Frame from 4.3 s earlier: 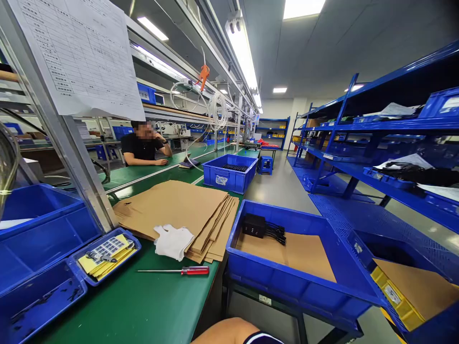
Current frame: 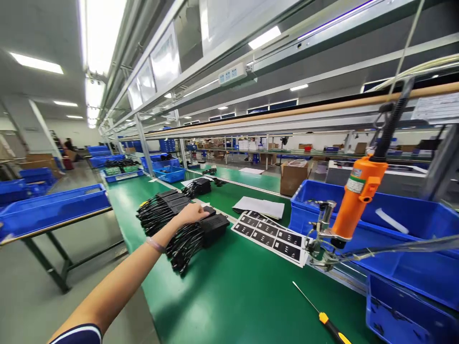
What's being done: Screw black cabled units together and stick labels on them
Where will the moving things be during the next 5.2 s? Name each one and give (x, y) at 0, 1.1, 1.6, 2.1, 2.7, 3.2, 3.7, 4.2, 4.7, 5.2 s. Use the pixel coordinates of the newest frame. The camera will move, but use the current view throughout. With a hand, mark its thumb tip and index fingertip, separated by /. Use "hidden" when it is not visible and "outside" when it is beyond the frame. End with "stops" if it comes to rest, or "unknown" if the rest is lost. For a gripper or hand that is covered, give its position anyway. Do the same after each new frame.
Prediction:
orange electric screwdriver: (356, 199) (356, 199) (356, 199) (356, 199) (356, 199) (356, 199) (356, 199) (356, 199) (360, 193) (412, 187)
yellow and black screwdriver: (326, 322) (326, 322) (326, 322) (326, 322) (326, 322) (326, 322) (337, 324) outside stops
black cabled unit: (214, 222) (220, 230) (234, 249) (301, 337) (298, 322) (294, 313) (300, 317) (319, 307) stops
black cabled unit: hidden (222, 233) (236, 255) outside (297, 335) (292, 332) (301, 343) (322, 330) stops
black cabled unit: hidden (224, 237) (237, 261) outside outside outside outside (320, 339) stops
stack of black cabled units: (215, 233) (224, 241) (239, 267) outside outside outside outside outside (318, 342) (318, 342)
left hand: (210, 215)/(205, 217) (219, 237)/(212, 238) (232, 281)/(226, 239) outside/(293, 298) outside/(274, 295) (285, 306)/(267, 296) (266, 343)/(301, 333) (297, 342)/(317, 307) (297, 320)/(304, 306) (297, 320)/(303, 305)

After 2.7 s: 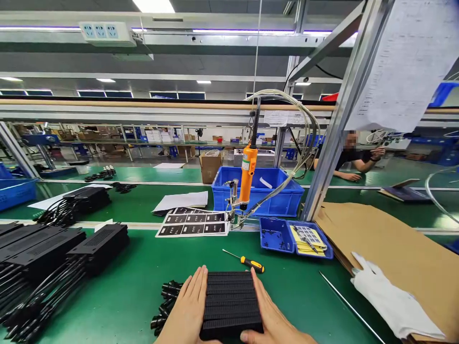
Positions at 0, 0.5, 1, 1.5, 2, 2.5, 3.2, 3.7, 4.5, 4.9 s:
orange electric screwdriver: (247, 174) (247, 174) (247, 174) (247, 174) (248, 172) (265, 164) (272, 170) (278, 163) (281, 175) (256, 125)
yellow and black screwdriver: (246, 261) (246, 261) (249, 260) (302, 272) stops
black cabled unit: (229, 278) (225, 274) (230, 274) (240, 257) stops
black cabled unit: (230, 288) (224, 291) (233, 291) (240, 268) (231, 263) stops
black cabled unit: (231, 298) (227, 298) (234, 297) (243, 277) stops
stack of black cabled units: (232, 316) (226, 308) (234, 305) (243, 283) stops
left hand: outside/(210, 272) (219, 274)/(205, 278) (210, 315)/(232, 283) (231, 292)/(238, 258) (228, 277)/(231, 263) stops
right hand: outside/(250, 274) (231, 273)/(234, 280) (259, 270)/(254, 260) (289, 241)/(285, 229) (243, 172)/(238, 174) (265, 165)/(251, 173) (275, 173)/(257, 179) (280, 166)/(260, 171) (279, 186)/(264, 190) (256, 134)/(239, 140)

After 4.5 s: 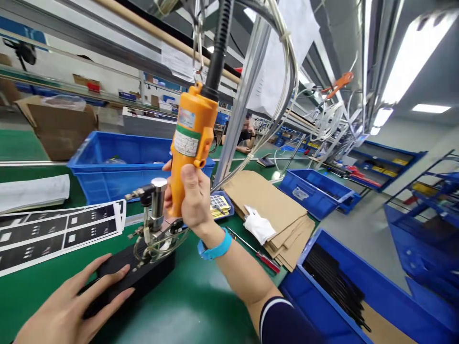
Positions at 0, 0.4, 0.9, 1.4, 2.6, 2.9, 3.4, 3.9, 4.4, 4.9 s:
orange electric screwdriver: (189, 148) (147, 48) (98, 130) (94, 135) (122, 142) (132, 151) (210, 88) (191, 153) (193, 158) (208, 105)
black cabled unit: (142, 265) (142, 265) (138, 272) (139, 269) (140, 277) (140, 277) (58, 277) (58, 286) stops
black cabled unit: (117, 291) (117, 291) (117, 291) (117, 291) (117, 291) (117, 291) (117, 291) (116, 283) (119, 279) (119, 280)
right hand: (186, 163)/(167, 169) (129, 54)/(94, 66) (61, 134)/(57, 147) (57, 147)/(53, 164) (38, 198)/(67, 181) (46, 211)/(71, 194) (210, 95)/(165, 98) (185, 160)/(163, 160) (187, 170)/(166, 175) (202, 124)/(168, 123)

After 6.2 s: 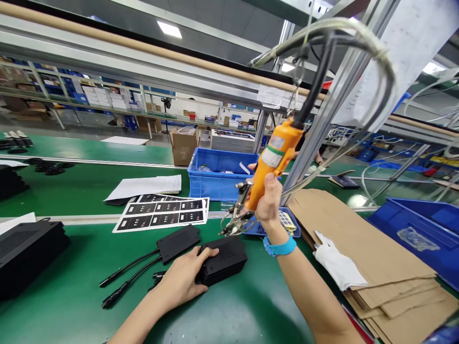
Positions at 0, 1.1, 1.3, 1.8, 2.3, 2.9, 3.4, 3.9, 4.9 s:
orange electric screwdriver: (271, 163) (236, 163) (240, 165) (278, 140) (256, 171) (259, 180) (312, 146) (287, 175) (292, 189)
black cabled unit: (223, 255) (231, 258) (231, 258) (232, 259) (231, 261) (229, 261) (178, 236) stops
black cabled unit: (226, 269) (226, 269) (226, 269) (226, 269) (226, 269) (226, 269) (226, 269) (231, 264) (232, 260)
left hand: (200, 287)/(216, 252) (221, 278)/(228, 253) (222, 278)/(228, 252) (222, 276)/(223, 252) (222, 273)/(220, 254) (222, 273)/(225, 250) (168, 248)/(162, 231) (222, 281)/(225, 256) (220, 276)/(226, 257)
right hand: (271, 169)/(252, 166) (235, 171)/(221, 176) (238, 175)/(223, 179) (281, 154)/(251, 155) (226, 198)/(233, 188) (227, 207)/(233, 198) (277, 171)/(280, 158) (282, 184)/(265, 180) (283, 202)/(269, 197)

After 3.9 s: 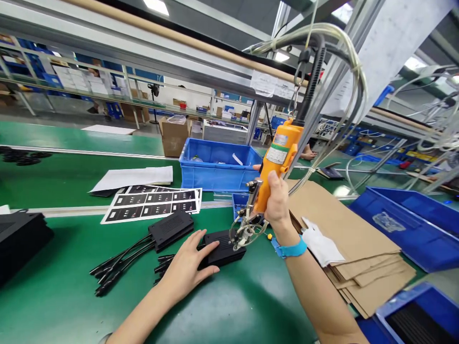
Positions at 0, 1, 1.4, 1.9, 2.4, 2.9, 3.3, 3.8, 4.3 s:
orange electric screwdriver: (277, 162) (281, 176) (285, 137) (264, 157) (267, 165) (256, 131) (230, 157) (226, 162) (260, 130)
right hand: (272, 171)/(256, 168) (273, 188)/(259, 184) (286, 143)/(261, 144) (264, 165)/(248, 167) (264, 176)/(248, 176) (253, 142)/(232, 143) (229, 164)/(215, 166) (221, 170)/(212, 175) (260, 144)/(236, 142)

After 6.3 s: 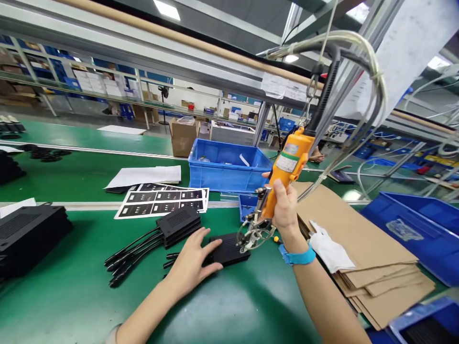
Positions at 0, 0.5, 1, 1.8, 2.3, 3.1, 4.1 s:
orange electric screwdriver: (287, 170) (283, 176) (287, 183) (273, 163) (271, 170) (251, 157) (274, 135)
left hand: (217, 261)/(219, 240) (220, 264)/(223, 246) (219, 264)/(223, 247) (215, 269)/(223, 248) (213, 271)/(223, 247) (222, 266)/(230, 245) (224, 268)/(230, 246)
right hand: (276, 179)/(266, 175) (270, 186)/(262, 185) (270, 196)/(264, 193) (273, 171)/(256, 168) (271, 178)/(254, 179) (249, 165)/(234, 161) (274, 147)/(248, 148)

